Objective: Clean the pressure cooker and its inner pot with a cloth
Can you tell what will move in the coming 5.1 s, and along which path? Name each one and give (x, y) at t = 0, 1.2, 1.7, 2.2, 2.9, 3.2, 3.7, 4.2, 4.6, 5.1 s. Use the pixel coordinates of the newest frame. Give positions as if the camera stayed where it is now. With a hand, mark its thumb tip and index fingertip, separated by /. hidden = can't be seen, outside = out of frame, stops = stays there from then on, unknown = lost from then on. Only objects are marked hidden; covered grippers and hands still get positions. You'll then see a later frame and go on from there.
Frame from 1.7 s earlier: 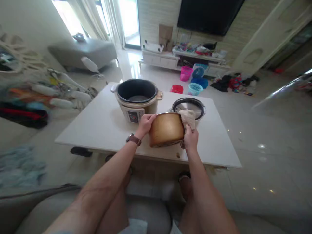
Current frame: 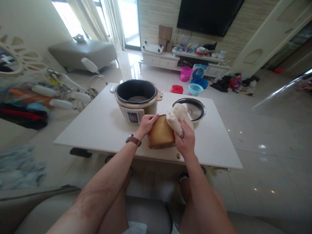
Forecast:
beige patterned cloth: (178, 118) (179, 118) (182, 119) (189, 120) (184, 119) (192, 121) (184, 119) (179, 118) (189, 122) (186, 121)
left hand: (159, 114)/(153, 123) (159, 116)/(152, 124) (154, 118)/(146, 126) (161, 118)/(154, 124) (159, 120)/(153, 126) (153, 121)/(150, 127) (160, 118)/(153, 126) (159, 117)/(153, 126) (154, 118)/(148, 126) (158, 118)/(150, 125)
right hand: (174, 132)/(174, 120) (176, 130)/(177, 120) (182, 125)/(182, 121) (188, 125)/(185, 124) (184, 125)/(183, 121) (190, 125)/(188, 125) (184, 127)/(184, 121) (178, 128)/(178, 119) (188, 125)/(186, 125) (186, 125)/(184, 124)

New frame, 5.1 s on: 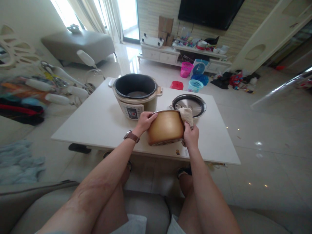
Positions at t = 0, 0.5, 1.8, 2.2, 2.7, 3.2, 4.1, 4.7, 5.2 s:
golden inner pot: (166, 127) (165, 128) (166, 128) (169, 128) (167, 128) (166, 128) (161, 134) (167, 128) (165, 129)
beige patterned cloth: (186, 117) (177, 114) (177, 115) (191, 117) (180, 114) (185, 114) (171, 117) (189, 118) (178, 114)
left hand: (158, 114)/(150, 121) (158, 114)/(150, 122) (159, 113)/(151, 122) (155, 114)/(148, 123) (160, 113)/(152, 122) (156, 114)/(148, 123) (159, 116)/(152, 123) (150, 115)/(146, 123) (158, 113)/(150, 122)
right hand: (186, 121)/(184, 120) (176, 125)/(176, 115) (176, 125)/(175, 116) (190, 120)/(187, 122) (179, 124)/(179, 116) (185, 121)/(184, 117) (169, 133)/(164, 119) (188, 121)/(186, 121) (175, 129)/(173, 118)

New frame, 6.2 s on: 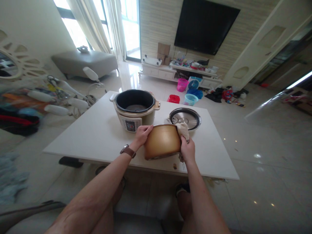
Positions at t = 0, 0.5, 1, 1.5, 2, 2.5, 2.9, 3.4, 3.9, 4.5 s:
golden inner pot: (163, 142) (161, 144) (165, 143) (164, 143) (164, 142) (166, 142) (160, 149) (165, 142) (164, 142) (162, 143)
beige patterned cloth: (183, 131) (171, 129) (186, 130) (177, 128) (183, 129) (185, 130) (170, 131) (186, 130) (183, 130) (174, 128)
right hand: (182, 135)/(180, 135) (169, 141)/(166, 131) (185, 134)/(183, 133) (175, 140)/(175, 130) (183, 134)/(182, 131) (185, 135)/(183, 132) (168, 147)/(163, 134) (185, 134)/(183, 133) (182, 136)/(181, 132) (174, 139)/(172, 130)

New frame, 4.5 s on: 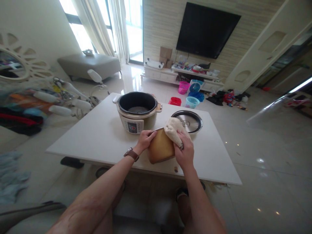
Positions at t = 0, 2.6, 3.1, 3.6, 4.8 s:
golden inner pot: (164, 145) (159, 137) (160, 136) (166, 140) (164, 145)
beige patterned cloth: (175, 131) hidden (173, 141) (189, 132) (176, 132)
left hand: (157, 132)/(151, 139) (143, 124)/(145, 128) (147, 125)/(149, 134) (151, 126)/(148, 138) (156, 129)/(147, 139)

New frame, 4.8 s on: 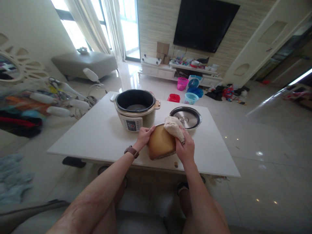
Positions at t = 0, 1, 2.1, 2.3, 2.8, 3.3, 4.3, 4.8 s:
golden inner pot: (163, 141) (158, 144) (161, 141) (158, 144) (164, 140) (163, 140) (164, 139) (161, 141)
beige patterned cloth: (175, 128) (169, 130) (174, 127) (169, 129) (186, 130) (184, 127) (185, 129) (173, 128)
left hand: (155, 126)/(146, 136) (155, 125)/(147, 135) (156, 125)/(150, 134) (155, 125)/(149, 135) (148, 126)/(144, 136) (156, 124)/(147, 134) stops
right hand: (176, 136)/(176, 127) (167, 142)/(166, 130) (171, 140)/(171, 128) (167, 144)/(164, 130) (185, 133)/(183, 132) (182, 134)/(182, 128) (184, 133)/(182, 133) (173, 138)/(172, 129)

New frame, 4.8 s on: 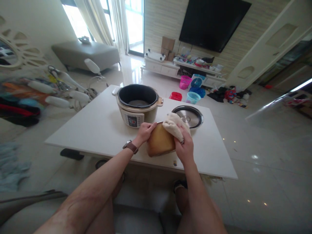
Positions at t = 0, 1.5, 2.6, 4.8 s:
beige patterned cloth: (176, 126) (204, 136) (193, 138) (169, 149)
left hand: (156, 122)/(148, 132) (164, 157)/(153, 153) (159, 129)/(165, 133) (163, 156)/(165, 153)
right hand: (175, 137)/(175, 127) (212, 136)/(208, 133) (209, 134)/(200, 131) (182, 136)/(181, 136)

